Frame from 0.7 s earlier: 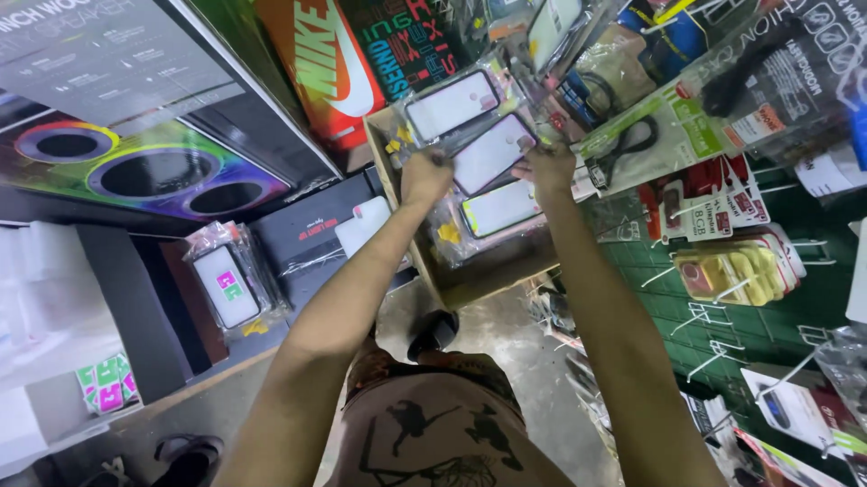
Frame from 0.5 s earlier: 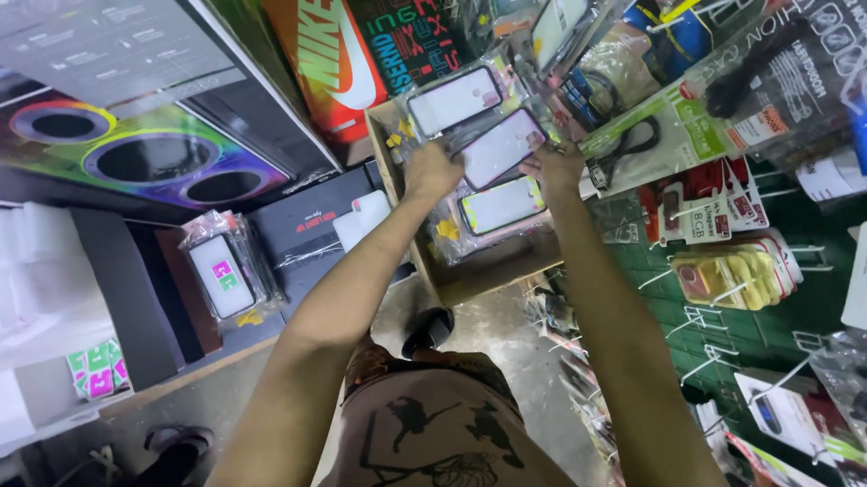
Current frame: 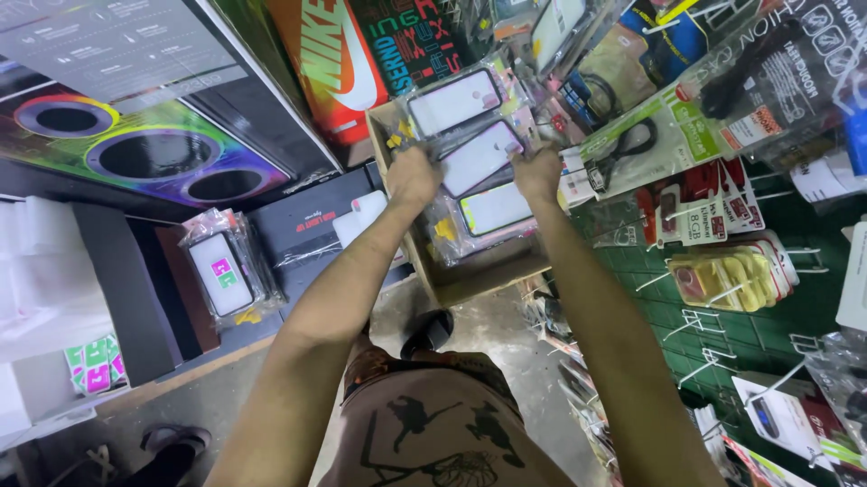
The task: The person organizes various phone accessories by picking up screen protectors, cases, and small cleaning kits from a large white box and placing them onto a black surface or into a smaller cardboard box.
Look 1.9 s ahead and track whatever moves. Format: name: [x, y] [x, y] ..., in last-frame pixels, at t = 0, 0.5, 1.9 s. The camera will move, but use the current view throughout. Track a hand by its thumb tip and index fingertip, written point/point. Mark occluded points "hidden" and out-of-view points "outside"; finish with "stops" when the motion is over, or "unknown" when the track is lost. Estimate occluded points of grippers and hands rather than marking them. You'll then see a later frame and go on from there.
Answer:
purple-edged phone case in plastic wrap: [480, 158] [483, 155] [416, 183]
left hand: [441, 169]/[430, 158] [441, 163]/[425, 146] [200, 308]/[156, 305]
right hand: [510, 152]/[533, 145] [518, 166]/[544, 163] [235, 302]/[233, 292]

